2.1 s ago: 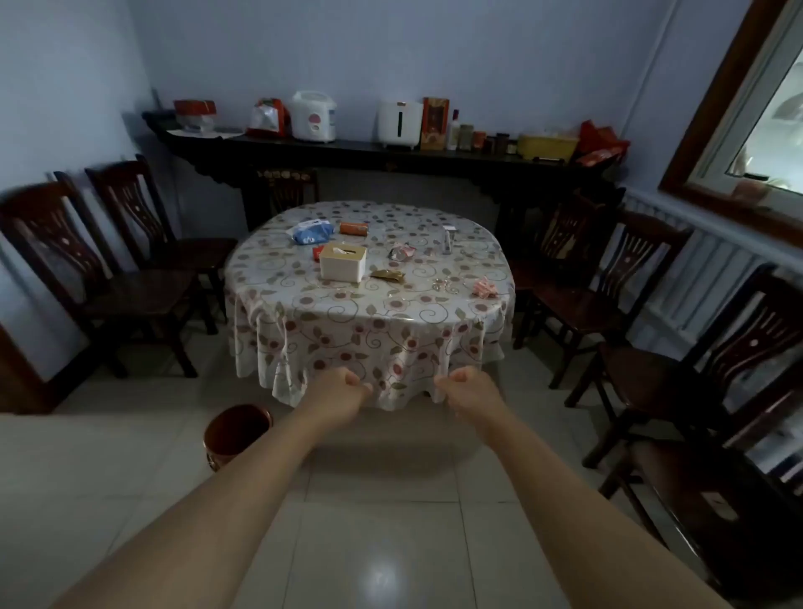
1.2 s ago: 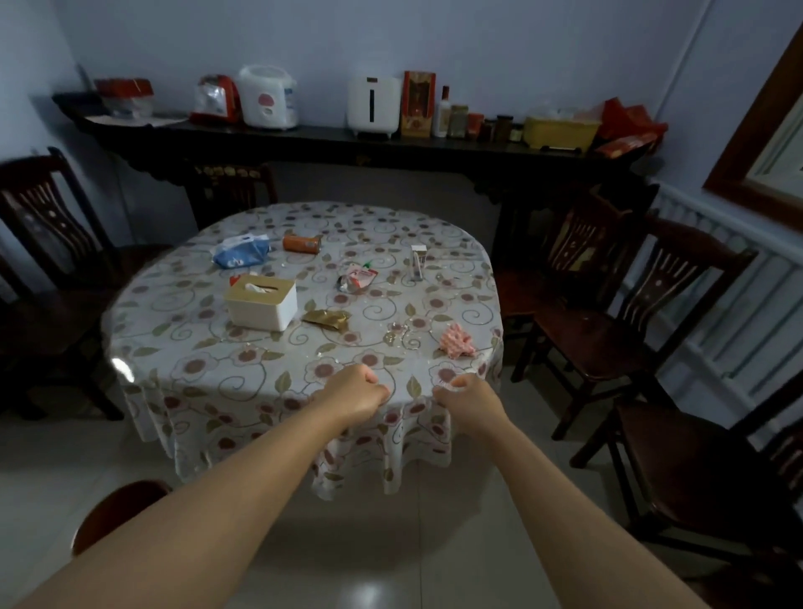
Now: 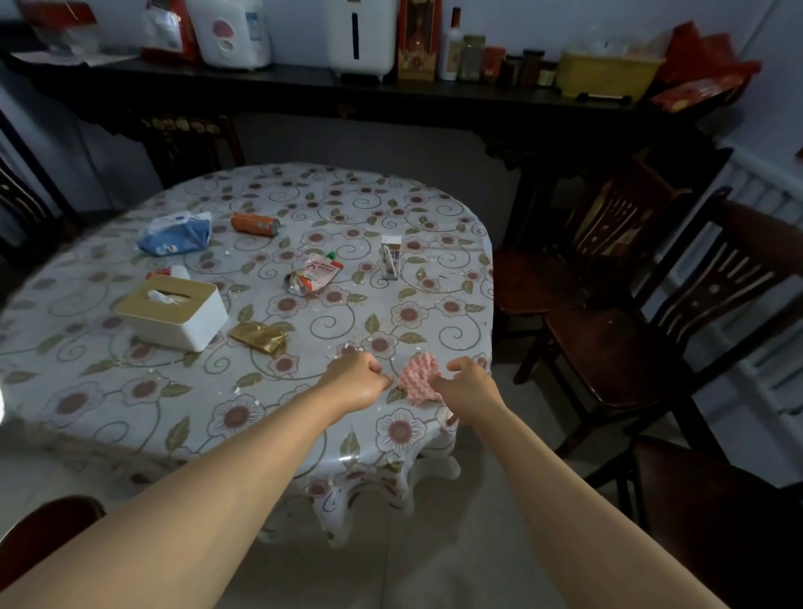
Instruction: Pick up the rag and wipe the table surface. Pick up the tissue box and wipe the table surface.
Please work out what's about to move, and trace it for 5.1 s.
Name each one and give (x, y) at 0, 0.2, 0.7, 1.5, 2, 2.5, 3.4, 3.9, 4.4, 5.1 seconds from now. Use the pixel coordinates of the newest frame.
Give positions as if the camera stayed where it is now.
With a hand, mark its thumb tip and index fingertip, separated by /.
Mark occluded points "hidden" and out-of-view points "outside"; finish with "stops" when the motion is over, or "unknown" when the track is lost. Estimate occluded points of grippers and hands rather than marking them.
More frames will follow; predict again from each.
pink checked rag: (419, 378) (419, 378) (417, 378) (419, 379) (420, 378) (390, 285) (371, 246) (413, 252) (444, 263) (480, 246)
small white drink carton: (391, 256) (391, 256) (391, 256) (391, 256) (391, 256) (391, 256) hidden hidden (391, 253) (408, 226)
left hand: (393, 375)/(383, 373) (390, 376)/(384, 382) (398, 368)/(386, 364) (389, 381)/(384, 381) (380, 362)/(375, 360) (357, 269)/(356, 232) (351, 195)/(367, 186) (385, 211)/(388, 208) (390, 243)/(383, 222) (415, 214)/(408, 207)
right hand: (437, 377)/(449, 373) (424, 377)/(438, 367) (425, 365)/(433, 360) (431, 392)/(427, 375) (416, 354)/(414, 345) (376, 227)/(370, 233) (375, 221)/(378, 217) (399, 194)/(389, 203) (437, 216)/(442, 213) (477, 231)/(476, 225)

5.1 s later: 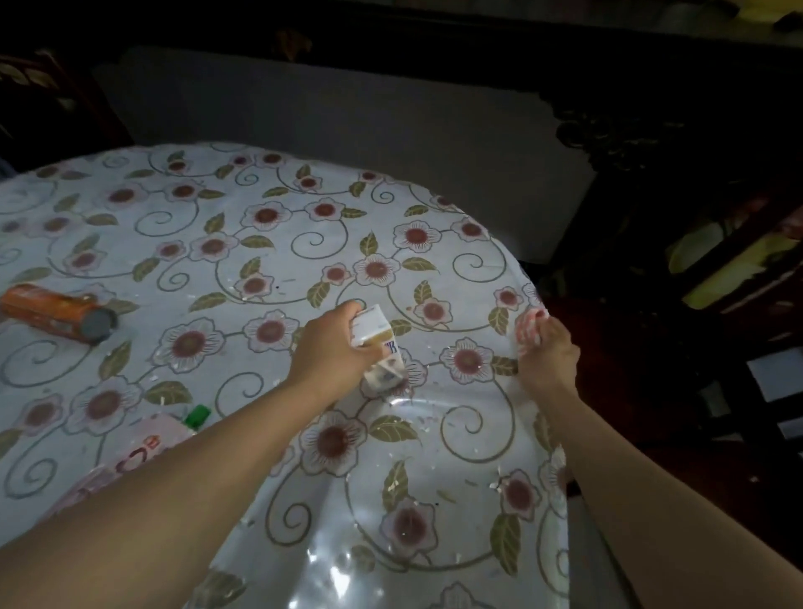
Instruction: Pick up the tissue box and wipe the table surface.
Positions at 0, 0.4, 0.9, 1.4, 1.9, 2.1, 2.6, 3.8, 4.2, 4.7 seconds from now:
pink checked rag: (529, 329) (440, 361) (457, 321) (316, 379) (411, 292) (416, 273) (314, 293) (277, 254) (180, 344) (289, 263)
small white drink carton: (379, 347) (368, 341) (286, 319) (258, 327) (247, 309) (244, 299) (214, 296) (122, 298) (114, 289) (157, 269)
left hand: (387, 348)/(372, 329) (373, 336)/(361, 319) (285, 312)/(268, 291) (257, 318)/(242, 306) (243, 297)/(226, 290) (242, 289)/(226, 281) (212, 287)/(193, 276) (116, 288)/(97, 278) (109, 278)/(86, 270) (152, 257)/(136, 247)
right hand: (536, 352)/(533, 330) (462, 390)/(438, 352) (468, 324)/(464, 310) (331, 393)/(304, 375) (407, 291)/(409, 285) (415, 286)/(425, 260) (319, 295)/(308, 287) (271, 254)/(274, 254) (199, 341)/(184, 343) (296, 262)/(291, 258)

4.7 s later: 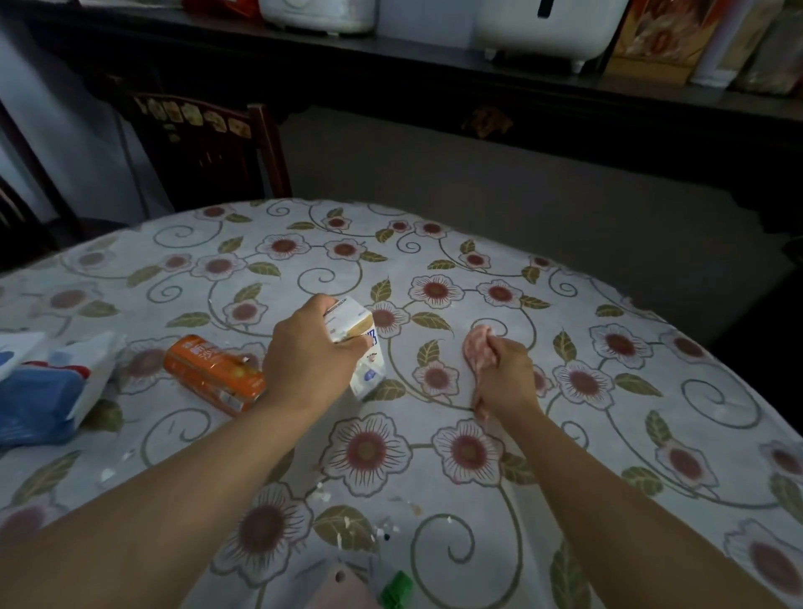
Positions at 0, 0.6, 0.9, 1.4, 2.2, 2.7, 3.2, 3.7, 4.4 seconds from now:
pink checked rag: (479, 355) (472, 309) (452, 300) (432, 388) (647, 555) outside outside outside hidden
small white drink carton: (356, 345) (381, 331) (381, 333) (380, 342) (509, 529) outside outside outside outside
left hand: (366, 334)/(347, 317) (388, 333)/(368, 306) (389, 333)/(369, 310) (386, 345)/(364, 317) (527, 523)/(491, 479) outside/(596, 544) outside outside outside
right hand: (493, 357)/(481, 349) (479, 332)/(488, 304) (463, 318)/(457, 288) (467, 410)/(423, 377) (705, 592)/(656, 537) outside outside outside unknown

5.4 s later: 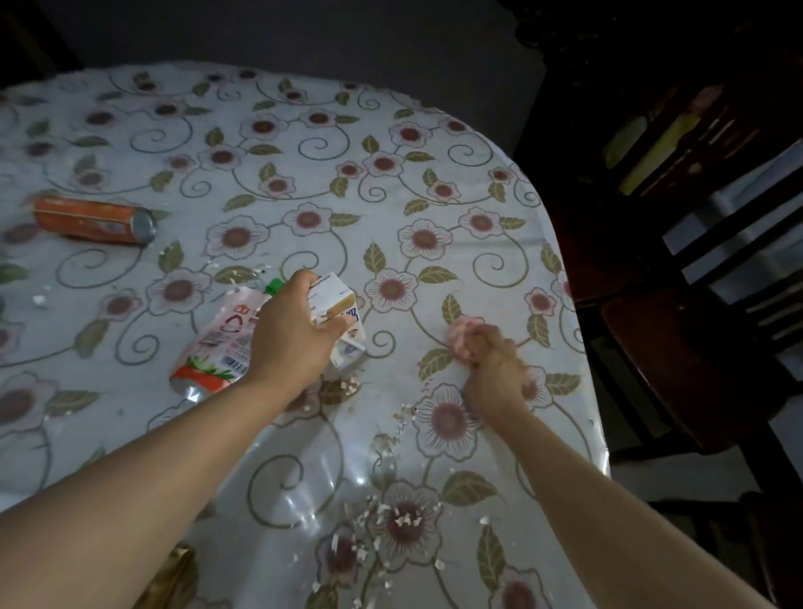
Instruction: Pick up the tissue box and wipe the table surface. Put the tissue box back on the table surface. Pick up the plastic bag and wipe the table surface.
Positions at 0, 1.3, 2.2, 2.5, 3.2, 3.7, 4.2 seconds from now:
pink checked rag: (468, 340) (363, 431) stops
small white drink carton: (339, 319) (376, 241) (419, 202) stops
pink plastic pouch with green cap: (226, 342) (262, 343) (270, 349) (236, 327) (362, 199) (371, 181) (377, 181)
left hand: (349, 313)/(326, 295) (261, 357)/(200, 306) (203, 319)/(206, 324) (145, 304)/(173, 303) (222, 255)/(234, 255) (214, 251)/(218, 249) (111, 244)/(106, 229)
right hand: (489, 374)/(475, 331) (375, 247)/(390, 229) (313, 307)/(316, 297) (256, 298)/(252, 301) (379, 158)/(367, 162) (368, 153)/(380, 128) (179, 210)/(172, 163)

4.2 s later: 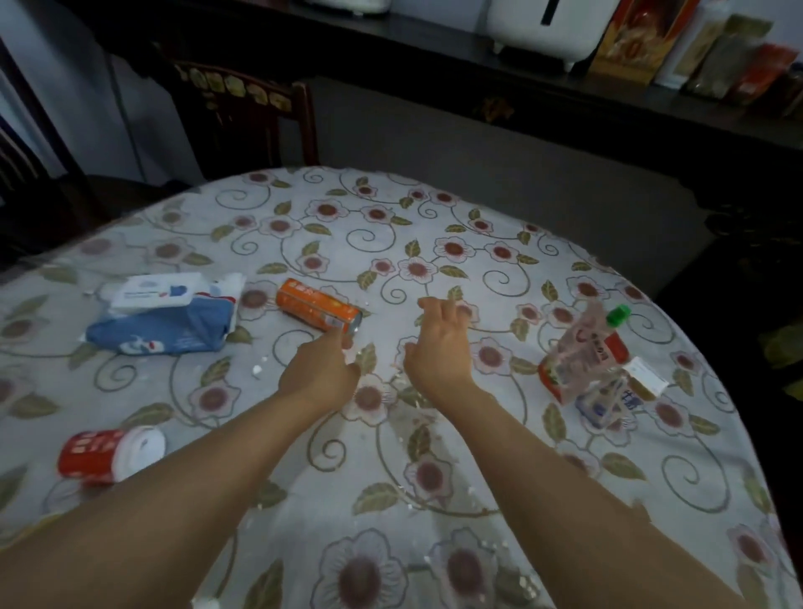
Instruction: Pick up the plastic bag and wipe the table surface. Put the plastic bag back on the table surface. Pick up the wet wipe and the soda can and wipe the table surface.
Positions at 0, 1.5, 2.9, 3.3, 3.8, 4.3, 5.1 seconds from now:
orange soda can: (319, 308) (322, 310) (776, 447) (727, 408) (760, 390) (703, 383) (667, 385)
blue wet wipe pack: (166, 314) (209, 312) (674, 486) (661, 477) (642, 472) stops
left hand: (356, 359)/(349, 339) (201, 311)/(201, 272) (679, 482)/(670, 441) (661, 460)/(659, 427) outside/(720, 325) (732, 373)/(717, 331) (690, 416)/(672, 344)
right hand: (416, 341)/(423, 299) (317, 307)/(354, 261) outside (742, 434)/(735, 433) (733, 444)/(741, 407) (734, 442)/(753, 412) (725, 466)/(740, 425)

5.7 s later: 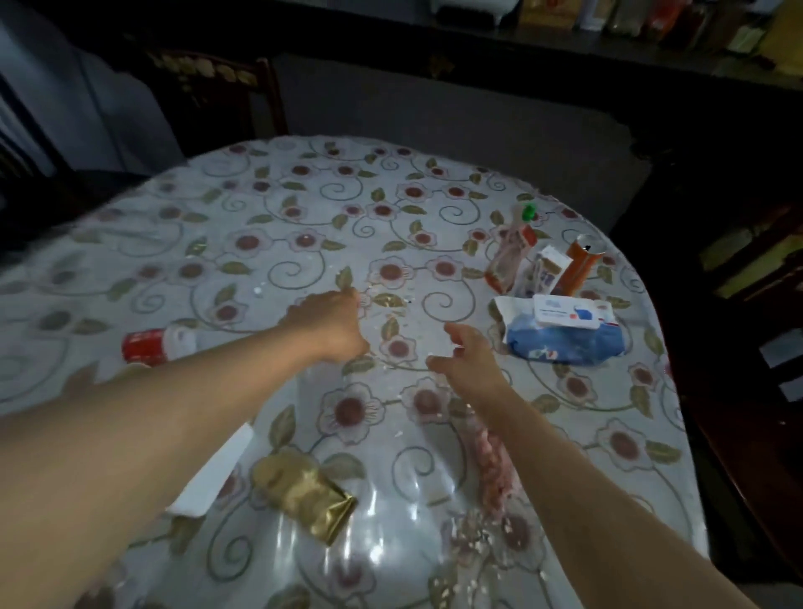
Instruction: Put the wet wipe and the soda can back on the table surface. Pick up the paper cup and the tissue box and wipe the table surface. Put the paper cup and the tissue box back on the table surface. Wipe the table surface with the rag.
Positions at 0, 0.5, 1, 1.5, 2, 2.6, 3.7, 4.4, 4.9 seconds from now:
pink checked rag: (494, 467) (494, 467) (494, 467) (494, 467) (494, 467) (494, 467) (494, 467) (654, 529) (577, 565)
white tissue box with tan lid: (213, 475) (213, 475) (163, 441) (249, 362) (319, 361) (596, 378) (658, 405) stops
red paper cup with white lid: (158, 344) (158, 344) (158, 344) (167, 349) (318, 354) (513, 360) (570, 380) stops
left hand: (366, 343)/(353, 295) (221, 389)/(228, 324) (80, 411)/(90, 339) (147, 353)/(156, 306) (219, 360)/(208, 310) (530, 362)/(508, 326) (484, 383)/(489, 348) (493, 456)/(518, 439) (516, 476)/(539, 465)
right hand: (423, 358)/(441, 324) (246, 441)/(278, 377) (108, 510)/(156, 375) (204, 404)/(243, 300) (283, 398)/(338, 306) (580, 395)/(661, 346) (525, 434)/(512, 417) (701, 543)/(669, 530) (582, 574)/(584, 545)

